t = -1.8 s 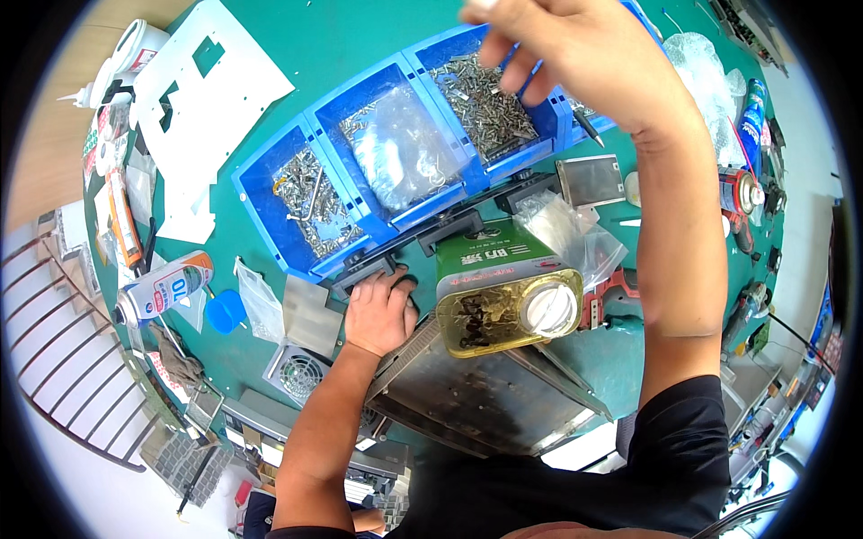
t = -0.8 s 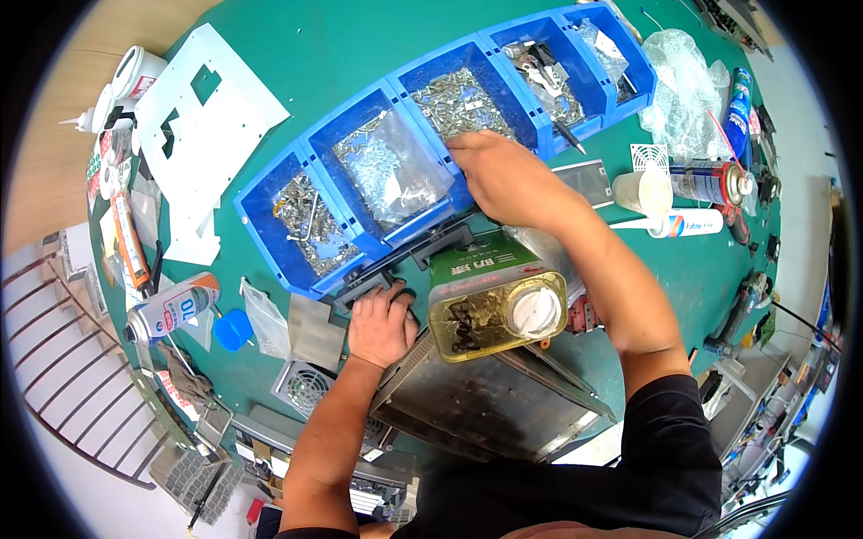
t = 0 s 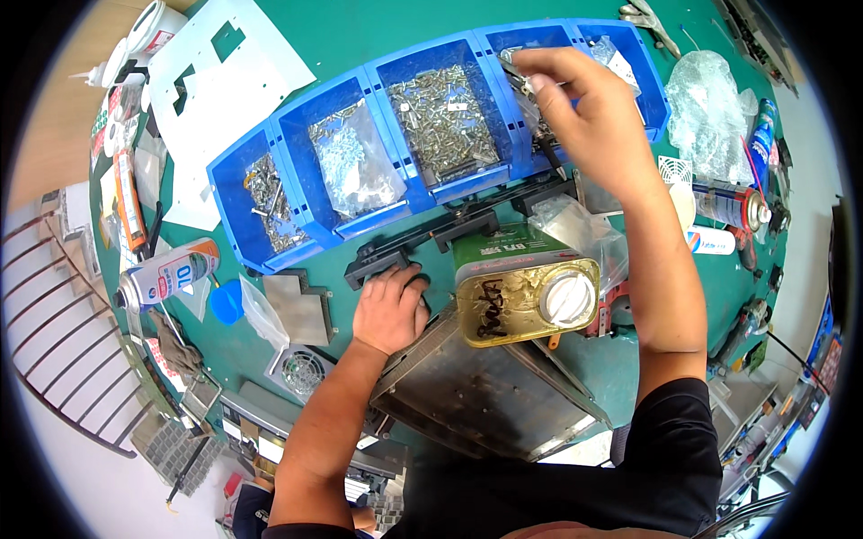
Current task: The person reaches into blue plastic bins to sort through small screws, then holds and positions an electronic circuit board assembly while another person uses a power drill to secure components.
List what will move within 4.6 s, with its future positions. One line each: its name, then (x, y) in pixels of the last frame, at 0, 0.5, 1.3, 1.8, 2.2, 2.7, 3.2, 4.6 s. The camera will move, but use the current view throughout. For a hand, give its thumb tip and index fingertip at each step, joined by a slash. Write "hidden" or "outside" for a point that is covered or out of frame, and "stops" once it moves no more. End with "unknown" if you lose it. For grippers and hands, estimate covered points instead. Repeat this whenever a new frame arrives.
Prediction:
left hand: (419, 301)/(420, 279) (418, 302)/(423, 284) (419, 300)/(425, 281) (418, 300)/(425, 282) (418, 301)/(425, 282) (417, 301)/(424, 282) (417, 301)/(420, 279) (407, 304)/(403, 272)
right hand: (534, 85)/(519, 66) (452, 106)/(423, 98) (466, 153)/(448, 146) (471, 158)/(473, 158) (445, 94)/(437, 89) (454, 97)/(424, 94) (497, 42)/(483, 40) (523, 111)/(505, 86)

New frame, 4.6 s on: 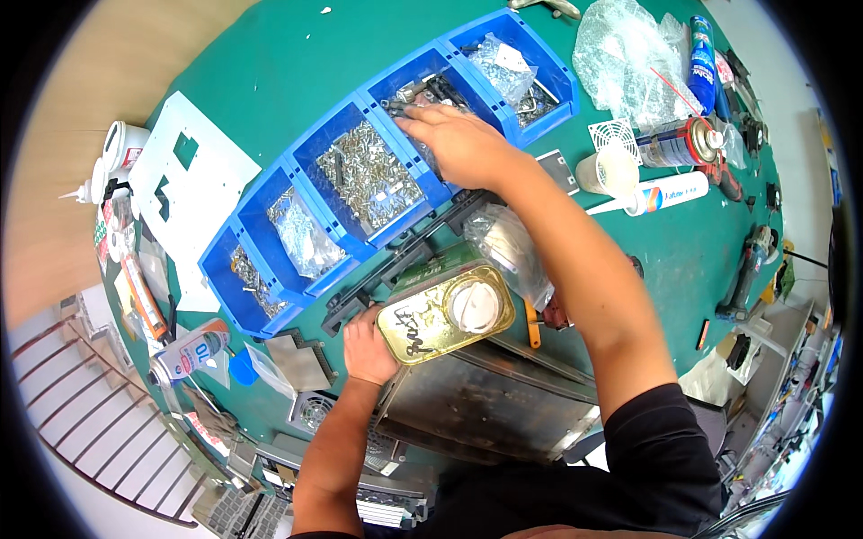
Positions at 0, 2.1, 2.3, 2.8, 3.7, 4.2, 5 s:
right hand: (430, 140)/(406, 125) (436, 118)/(420, 113) (418, 113)/(398, 104) (447, 128)/(427, 120) (457, 164)/(431, 147) (429, 127)/(439, 100) (451, 160)/(456, 132)

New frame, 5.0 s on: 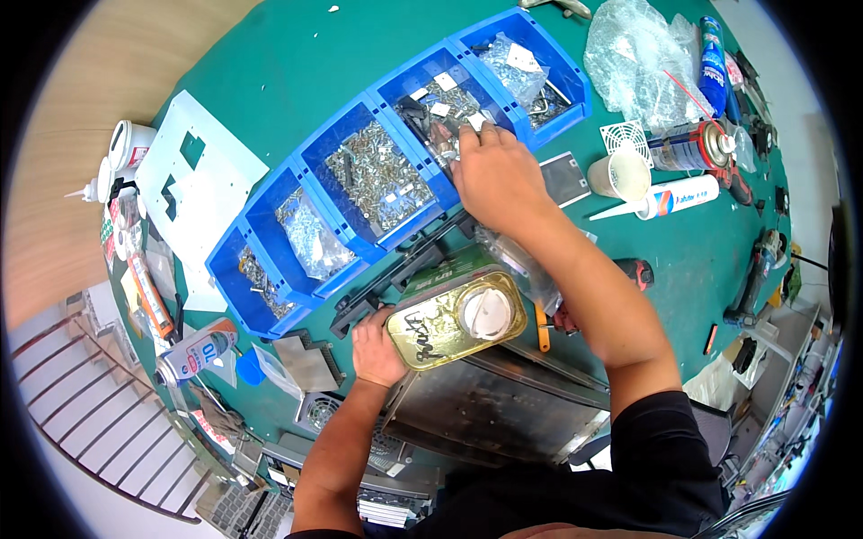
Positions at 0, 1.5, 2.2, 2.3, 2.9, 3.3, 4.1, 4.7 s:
row of joined blue plastic bins: (374, 172) (374, 172) (374, 172) (374, 172) (363, 183) (335, 206) stops
small clear bag of screws with white label: (514, 69) (514, 69) (514, 69) (514, 69) (514, 69) (514, 69) (460, 71) (489, 56)
right hand: (464, 160)/(469, 132) (463, 157)/(462, 141) (428, 165)/(405, 141) (449, 157)/(433, 129) (487, 137)/(499, 122) (469, 174)/(464, 145) (473, 73)/(461, 67) (499, 37)/(490, 48)

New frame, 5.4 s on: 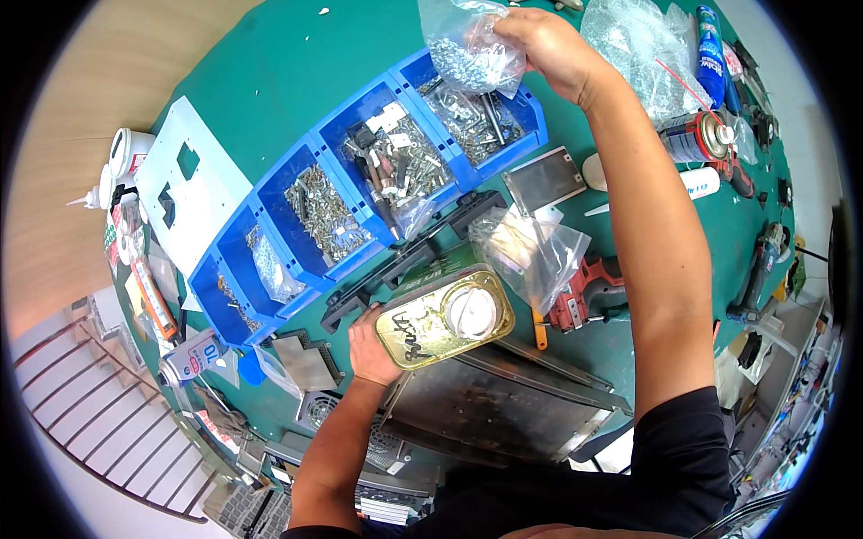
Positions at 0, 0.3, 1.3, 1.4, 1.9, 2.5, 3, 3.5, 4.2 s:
small clear bag of screws with white label: (472, 49) (480, 37) (458, 48) (458, 50) (469, 44) (467, 57) (473, 74) (470, 94) (454, 91)
left hand: (408, 341)/(390, 312) (407, 341)/(389, 313) (411, 341)/(389, 312) (410, 341)/(389, 312) (407, 340)/(387, 312) (406, 339)/(397, 319) (405, 332)/(403, 314) (410, 330)/(408, 312) (416, 333)/(411, 314)
right hand: (489, 32)/(475, 41) (495, 9)/(480, 23) (458, 5)/(463, 18) (461, 4)/(465, 18) outside/(483, 2) (469, 4)/(484, 12) (469, 38)/(482, 51) (461, 76)/(479, 69) (356, 222)/(347, 224)

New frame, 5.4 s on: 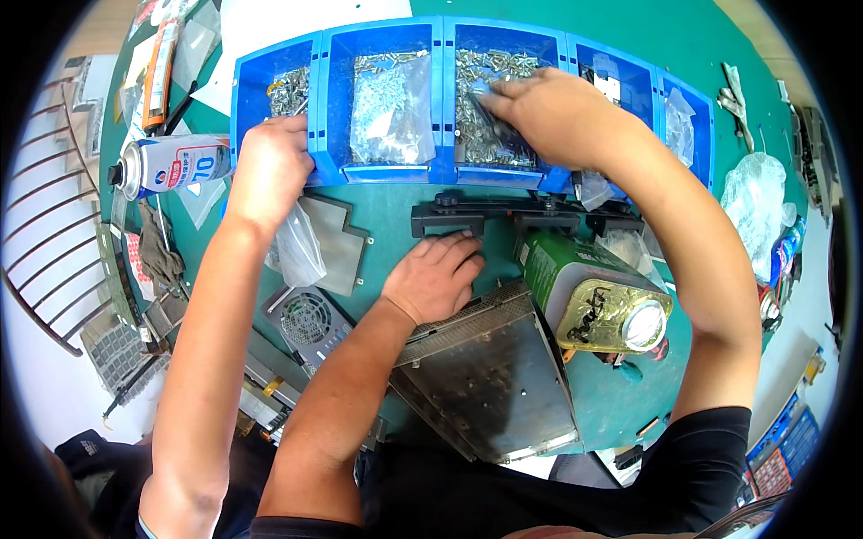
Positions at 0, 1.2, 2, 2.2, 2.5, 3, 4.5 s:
circuit board assembly in metal chassis: (270, 398) (270, 398) (270, 398) (270, 398) (270, 398) (270, 398) (309, 346)
right hand: (536, 125)/(499, 106) (526, 113)/(491, 100) (792, 209)/(772, 148) (739, 362)/(726, 327) (460, 476)/(424, 464) (416, 472)/(402, 463) (402, 406)/(415, 397)

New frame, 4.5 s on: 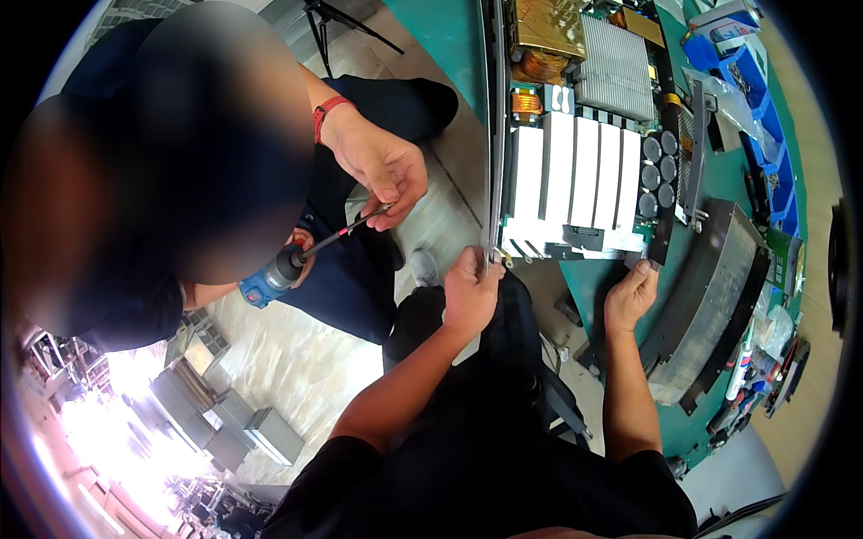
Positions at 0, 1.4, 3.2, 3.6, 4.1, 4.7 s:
circuit board assembly in metal chassis: (580, 128) (574, 79) (598, 86) stops
left hand: (494, 254)/(492, 262) (434, 304)/(430, 298) unknown
right hand: (643, 261)/(630, 268) (642, 233)/(642, 223) (651, 233)/(651, 230) (654, 231)/(675, 211) (662, 234)/(673, 212) (661, 234)/(672, 214)

